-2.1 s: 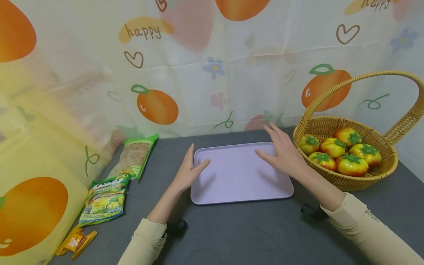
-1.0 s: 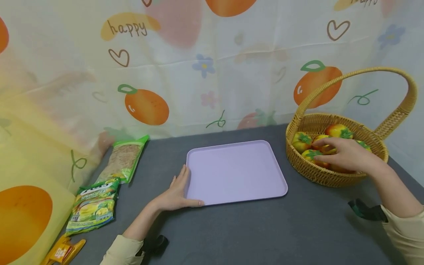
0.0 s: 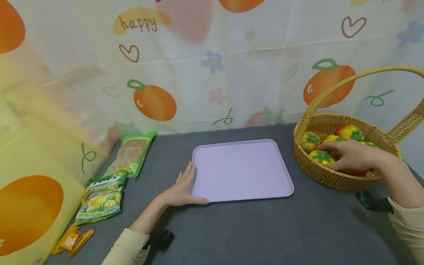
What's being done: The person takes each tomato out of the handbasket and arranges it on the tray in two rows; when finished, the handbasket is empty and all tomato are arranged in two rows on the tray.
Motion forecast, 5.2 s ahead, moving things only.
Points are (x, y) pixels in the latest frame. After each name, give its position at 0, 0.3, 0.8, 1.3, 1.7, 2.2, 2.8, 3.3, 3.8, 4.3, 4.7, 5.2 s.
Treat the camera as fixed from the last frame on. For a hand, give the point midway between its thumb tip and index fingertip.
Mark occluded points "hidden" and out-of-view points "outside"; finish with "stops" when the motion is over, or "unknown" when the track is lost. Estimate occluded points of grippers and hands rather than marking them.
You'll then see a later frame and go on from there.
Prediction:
red-yellow tomato: (322, 159) (322, 158) (325, 151) (327, 146) (319, 147) (292, 152) (262, 154) (241, 150) (226, 152) (213, 151) (208, 152) (207, 151)
right hand: (314, 158) (314, 159) (319, 150) (326, 143) (321, 144) (292, 148) (262, 150) (240, 147) (223, 149) (210, 148) (204, 148) (202, 149)

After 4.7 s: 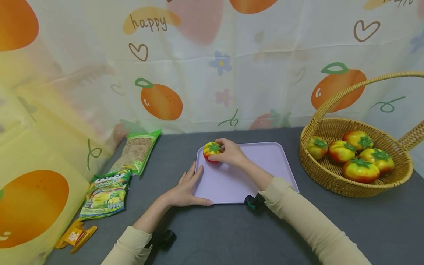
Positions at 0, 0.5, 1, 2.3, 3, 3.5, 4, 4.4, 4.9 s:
right hand: (209, 149) (206, 149) (206, 150) (229, 153) (244, 158) (260, 162) (280, 162) (304, 153) (314, 145)

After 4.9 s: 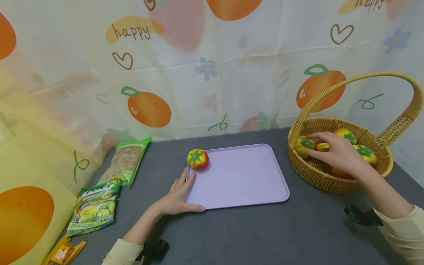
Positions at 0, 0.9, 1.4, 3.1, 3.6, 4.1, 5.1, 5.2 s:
red-yellow tomato: (304, 146) (303, 145) (303, 145) (315, 140) (305, 146) (278, 154) (236, 153) (234, 153)
right hand: (301, 145) (295, 144) (295, 144) (309, 138) (304, 144) (274, 152) (231, 152) (229, 152)

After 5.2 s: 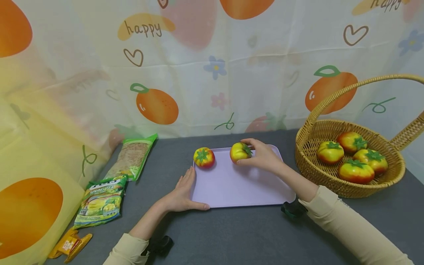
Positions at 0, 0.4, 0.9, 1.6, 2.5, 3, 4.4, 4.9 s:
red-yellow tomato: (240, 153) (236, 153) (234, 153) stops
right hand: (236, 152) (230, 152) (227, 152) (224, 152) (226, 151) (246, 147) (317, 145) (317, 147)

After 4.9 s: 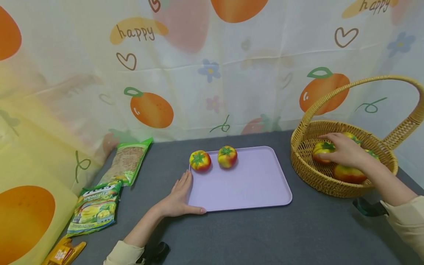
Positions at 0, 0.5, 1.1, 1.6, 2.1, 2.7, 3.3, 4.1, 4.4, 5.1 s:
red-yellow tomato: (324, 152) (323, 152) (323, 152) (323, 151) (324, 150) (320, 154) (292, 160) (262, 157) (259, 156) (257, 156)
right hand: (312, 147) (312, 150) (310, 150) (310, 149) (310, 147) (305, 151) (277, 159) (251, 155) (249, 154) (248, 154)

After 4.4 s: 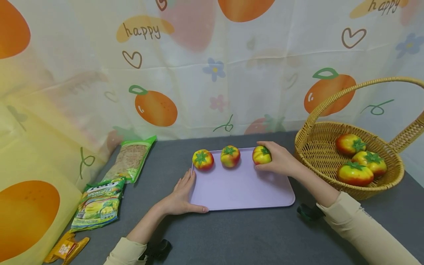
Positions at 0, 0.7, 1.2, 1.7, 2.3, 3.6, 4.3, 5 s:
right hand: (252, 154) (251, 154) (249, 155) (249, 154) (258, 154) (336, 164) (336, 172) (330, 168)

